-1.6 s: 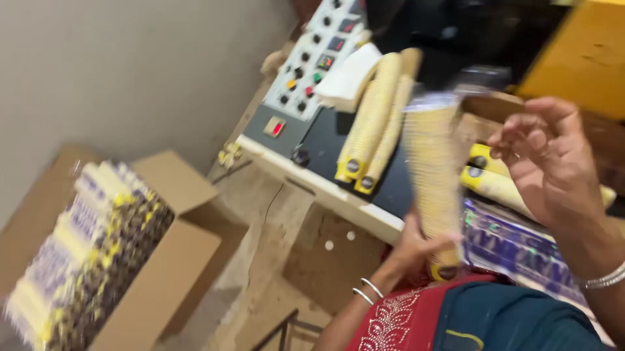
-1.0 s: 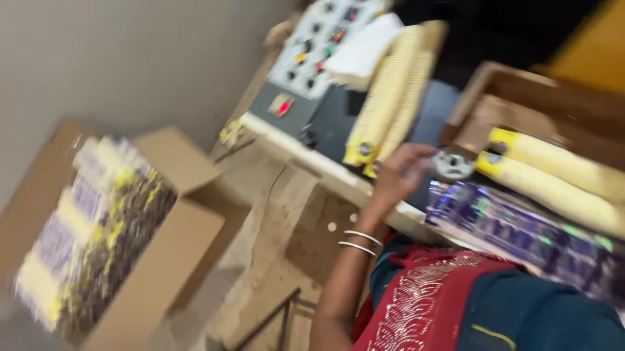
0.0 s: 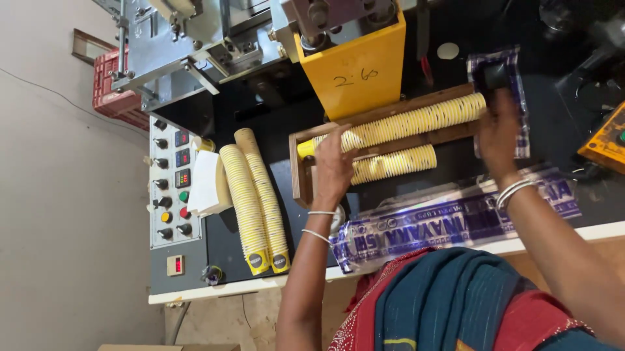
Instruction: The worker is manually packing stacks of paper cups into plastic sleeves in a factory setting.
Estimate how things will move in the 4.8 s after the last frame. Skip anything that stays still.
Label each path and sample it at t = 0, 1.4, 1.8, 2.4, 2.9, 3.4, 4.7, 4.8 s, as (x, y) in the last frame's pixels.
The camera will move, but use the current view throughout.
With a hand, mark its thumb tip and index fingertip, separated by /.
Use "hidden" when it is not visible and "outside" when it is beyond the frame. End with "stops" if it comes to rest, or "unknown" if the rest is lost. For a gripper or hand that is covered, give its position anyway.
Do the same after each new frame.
stack of yellow paper cups: (395, 128) (369, 143) stops
purple printed plastic sleeve: (454, 216) (455, 212) (456, 224) (457, 224) (455, 225) (445, 225) (451, 231) (453, 231)
left hand: (354, 149)/(347, 125) (398, 229)/(412, 204) (465, 207)/(460, 184) (459, 198)/(450, 188) (457, 190)/(446, 182) (440, 195)/(433, 193) (440, 210)/(435, 205) (452, 208)/(445, 199)
right hand: (470, 109)/(483, 87) (518, 215)/(524, 205) (483, 228)/(484, 221) (470, 205)/(479, 208) (461, 199)/(475, 203) (456, 203)/(463, 204) (456, 218)/(464, 222) (458, 224)/(465, 224)

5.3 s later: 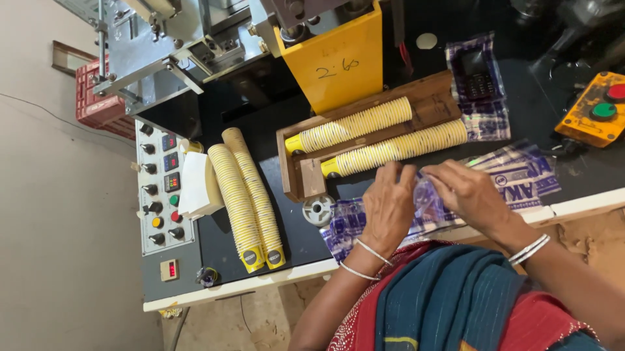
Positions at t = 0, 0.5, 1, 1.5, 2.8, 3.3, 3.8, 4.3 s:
stack of yellow paper cups: (350, 126) (350, 126) (350, 126) (367, 131) (390, 207) (376, 220) (217, 117) (371, 201)
purple printed plastic sleeve: (426, 203) (406, 208) (420, 193) (367, 205) (361, 141) (367, 189) (218, 151) (372, 189)
left hand: (413, 180)/(407, 182) (402, 186)/(397, 186) (399, 184)/(400, 183) (328, 147)/(323, 152) (362, 168)/(359, 164) (361, 199)/(357, 196) (46, 110)/(35, 66) (381, 132)/(377, 129)
right hand: (430, 184)/(428, 173) (415, 178)/(413, 170) (423, 165)/(418, 159) (395, 137)/(397, 105) (378, 154)/(368, 162) (439, 200)/(433, 194) (390, 236)/(374, 211) (373, 197)/(373, 157)

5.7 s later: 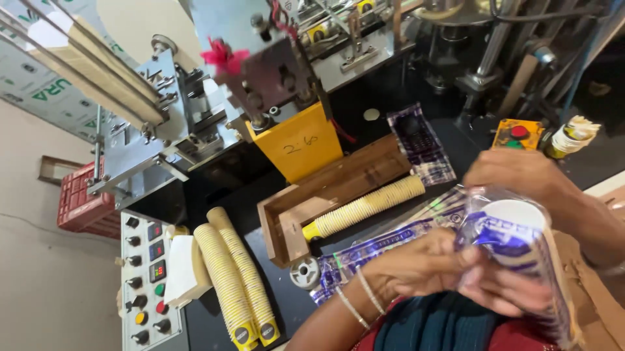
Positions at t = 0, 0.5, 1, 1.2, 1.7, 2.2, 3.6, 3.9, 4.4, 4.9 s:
stack of yellow paper cups: (522, 249) (535, 219) (428, 233) (415, 231) (411, 201) (412, 262) hidden hidden hidden hidden
stack of yellow paper cups: (364, 207) (364, 207) (364, 207) (364, 207) (364, 207) (364, 207) (377, 180) (364, 191) (331, 172) (331, 172)
stack of yellow paper cups: (225, 286) (225, 286) (225, 286) (225, 286) (225, 286) (225, 286) (225, 286) (225, 286) (225, 286) (198, 264)
purple printed plastic sleeve: (518, 244) (530, 219) (429, 228) (416, 226) (410, 199) (409, 261) hidden hidden hidden hidden
left hand: (480, 257)/(480, 281) (399, 123)/(415, 143) (445, 197)/(448, 187) (425, 201)/(427, 195) (401, 179)/(393, 179) (371, 232)/(368, 213) (327, 217)/(319, 197) (319, 222)/(314, 201) (289, 259)/(271, 246) (273, 303)/(234, 301)
right hand: (483, 200)/(481, 183) (472, 128)/(473, 121) (436, 185)/(429, 158) (439, 177)/(432, 166) (391, 234)/(397, 180) (389, 238)/(392, 228) (423, 156)/(421, 154) (410, 163)/(415, 151) (372, 168)/(384, 147) (219, 221)/(203, 201)

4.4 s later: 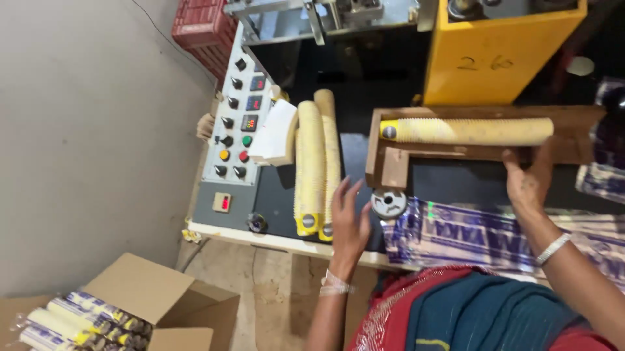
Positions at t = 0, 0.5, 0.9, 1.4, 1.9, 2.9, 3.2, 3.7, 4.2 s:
stack of yellow paper cups: (467, 132) (467, 132) (467, 132) (467, 132) (476, 137) (480, 141) stops
stack of yellow paper cups: (310, 166) (290, 173) (476, 176) (543, 180) (568, 192) stops
purple printed plastic sleeve: (493, 239) (493, 239) (493, 239) (493, 239) (493, 239) (540, 247) (577, 255) (572, 254) (556, 258)
left hand: (365, 203)/(355, 182) (324, 231)/(290, 209) (385, 221)/(391, 192) (480, 179)/(499, 157) (507, 156)/(549, 138) (486, 249)/(495, 219) (567, 237)/(557, 209) (591, 224)/(580, 210) (572, 241)/(567, 232)
right hand: (511, 151)/(547, 135) (306, 122)/(298, 93) (548, 171)/(552, 164) (565, 166)/(579, 146) (552, 146)/(556, 142) (621, 272)/(622, 266) (608, 268)/(609, 259) (575, 240)/(597, 259) (555, 251)/(571, 264)

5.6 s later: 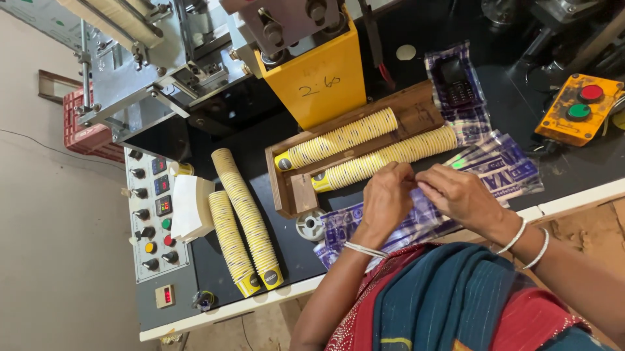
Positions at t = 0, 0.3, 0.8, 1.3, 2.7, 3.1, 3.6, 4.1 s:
stack of yellow paper cups: (337, 139) (337, 139) (349, 141) (397, 197) (394, 220) (352, 187) (391, 136) (445, 207)
purple printed plastic sleeve: (418, 210) (388, 195) (351, 202) (347, 190) (378, 185) (350, 180) (395, 124) (447, 195)
left hand: (406, 182)/(407, 179) (361, 168)/(359, 170) (311, 166)/(307, 174) (335, 146)/(329, 142) (387, 219)/(386, 221) (437, 154)/(432, 152) (380, 198)/(356, 164) (390, 221)/(397, 131)
right hand: (422, 187)/(420, 178) (413, 188)/(412, 189) (393, 146)/(391, 116) (386, 153)/(369, 155) (444, 241)/(435, 228) (424, 188)/(412, 176) (431, 145)/(432, 136) (491, 183)/(482, 190)

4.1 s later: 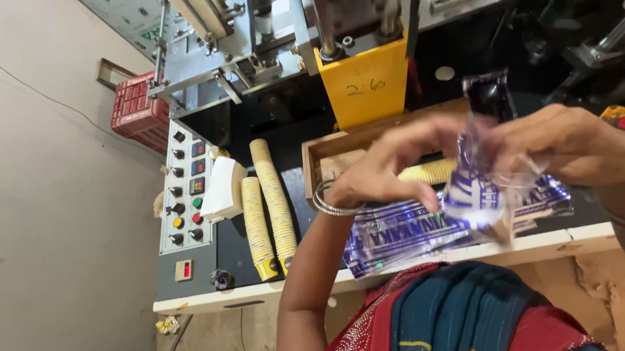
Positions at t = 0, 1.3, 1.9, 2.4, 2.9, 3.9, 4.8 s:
stack of yellow paper cups: (477, 190) (565, 223) (502, 150) (465, 207) (447, 181) (410, 213) (293, 198)
purple printed plastic sleeve: (477, 185) (561, 219) (502, 148) (465, 202) (449, 178) (412, 210) (294, 194)
left hand: (424, 196)/(441, 117) (534, 239)/(514, 266) (512, 102)/(527, 107) (484, 158)/(488, 152) (463, 174)/(464, 168) (418, 173)/(402, 165) (315, 213)/(286, 196)
right hand: (520, 179)/(510, 185) (573, 184)/(567, 158) (581, 105)/(567, 105) (526, 138)/(515, 127) (512, 148)/(489, 132) (431, 185)/(427, 153) (444, 140)/(453, 131)

